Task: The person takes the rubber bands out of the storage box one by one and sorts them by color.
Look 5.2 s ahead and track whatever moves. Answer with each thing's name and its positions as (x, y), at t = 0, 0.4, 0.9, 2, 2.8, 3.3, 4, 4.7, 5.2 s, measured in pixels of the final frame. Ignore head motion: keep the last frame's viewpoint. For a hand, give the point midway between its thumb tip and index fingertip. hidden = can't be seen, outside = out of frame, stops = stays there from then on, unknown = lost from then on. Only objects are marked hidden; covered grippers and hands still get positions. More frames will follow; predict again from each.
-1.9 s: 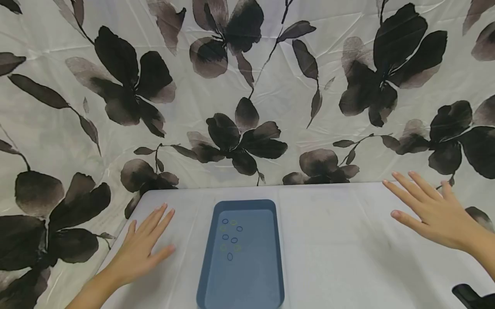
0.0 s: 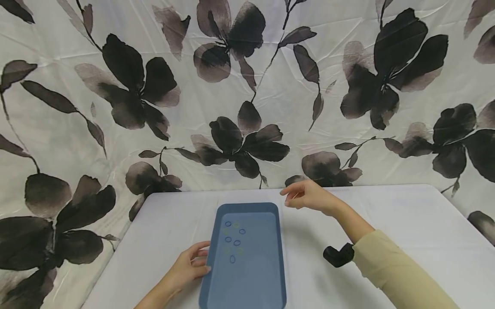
blue rubber band: (242, 231) (242, 231) (242, 231) (240, 234) (240, 227) (252, 222) (270, 215) (290, 219) (295, 223)
right hand: (276, 199) (254, 208) (238, 224) (236, 232) (236, 228) (247, 222) (264, 215) (283, 216) (287, 219)

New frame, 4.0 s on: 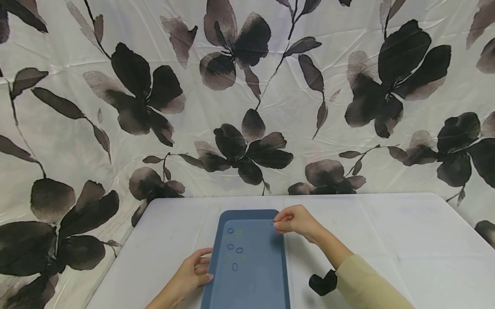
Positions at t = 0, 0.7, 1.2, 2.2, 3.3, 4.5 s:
blue rubber band: (274, 222) (294, 226) (299, 230) (297, 236) stops
right hand: (267, 222) (286, 224) (291, 226) (290, 233) (290, 228) (251, 224)

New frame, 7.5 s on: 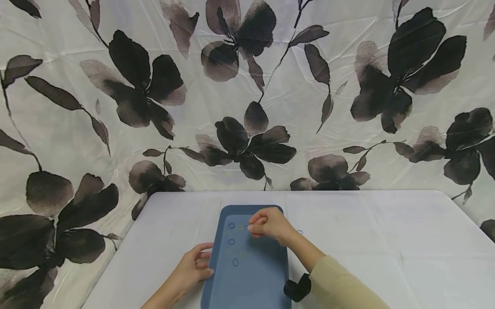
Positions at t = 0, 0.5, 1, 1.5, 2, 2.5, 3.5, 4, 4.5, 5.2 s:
blue rubber band: (249, 228) (263, 221) (279, 220) (293, 227) (297, 237) (301, 245) (308, 237) stops
right hand: (242, 225) (256, 219) (273, 220) (286, 225) (290, 237) (293, 244) (301, 236) (302, 233) stops

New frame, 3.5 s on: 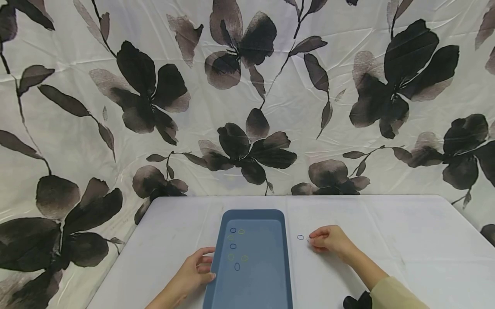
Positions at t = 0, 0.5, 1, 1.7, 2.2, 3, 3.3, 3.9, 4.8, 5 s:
right hand: (302, 240) (303, 237) (301, 236) (302, 234) (295, 224) (263, 227) (252, 235) (239, 253) stops

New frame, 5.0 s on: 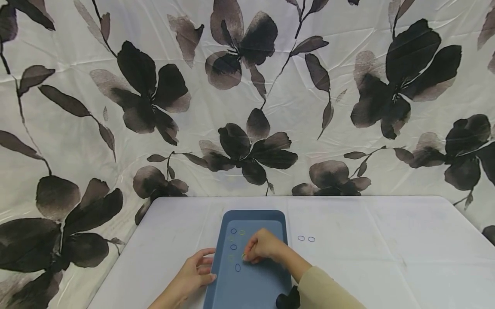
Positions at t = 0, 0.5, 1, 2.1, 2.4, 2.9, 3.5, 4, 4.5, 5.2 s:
yellow rubber band: (244, 259) (248, 253) (259, 244) (292, 240) (300, 248) (304, 255) stops
right hand: (239, 256) (242, 250) (252, 241) (284, 240) (293, 248) (296, 254) (296, 253) (285, 237) (257, 238) (239, 230)

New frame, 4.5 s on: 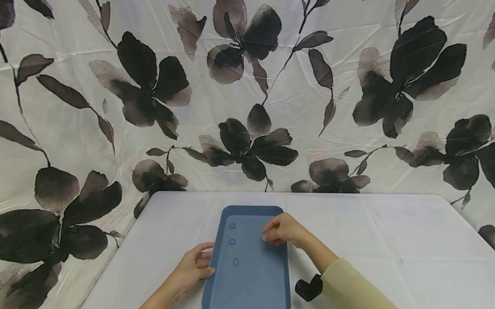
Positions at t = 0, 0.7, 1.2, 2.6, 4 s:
yellow rubber band: (241, 227) (241, 227) (241, 227) (242, 227) (257, 227)
right hand: (256, 234) (238, 226) (235, 224) (236, 228) (250, 226)

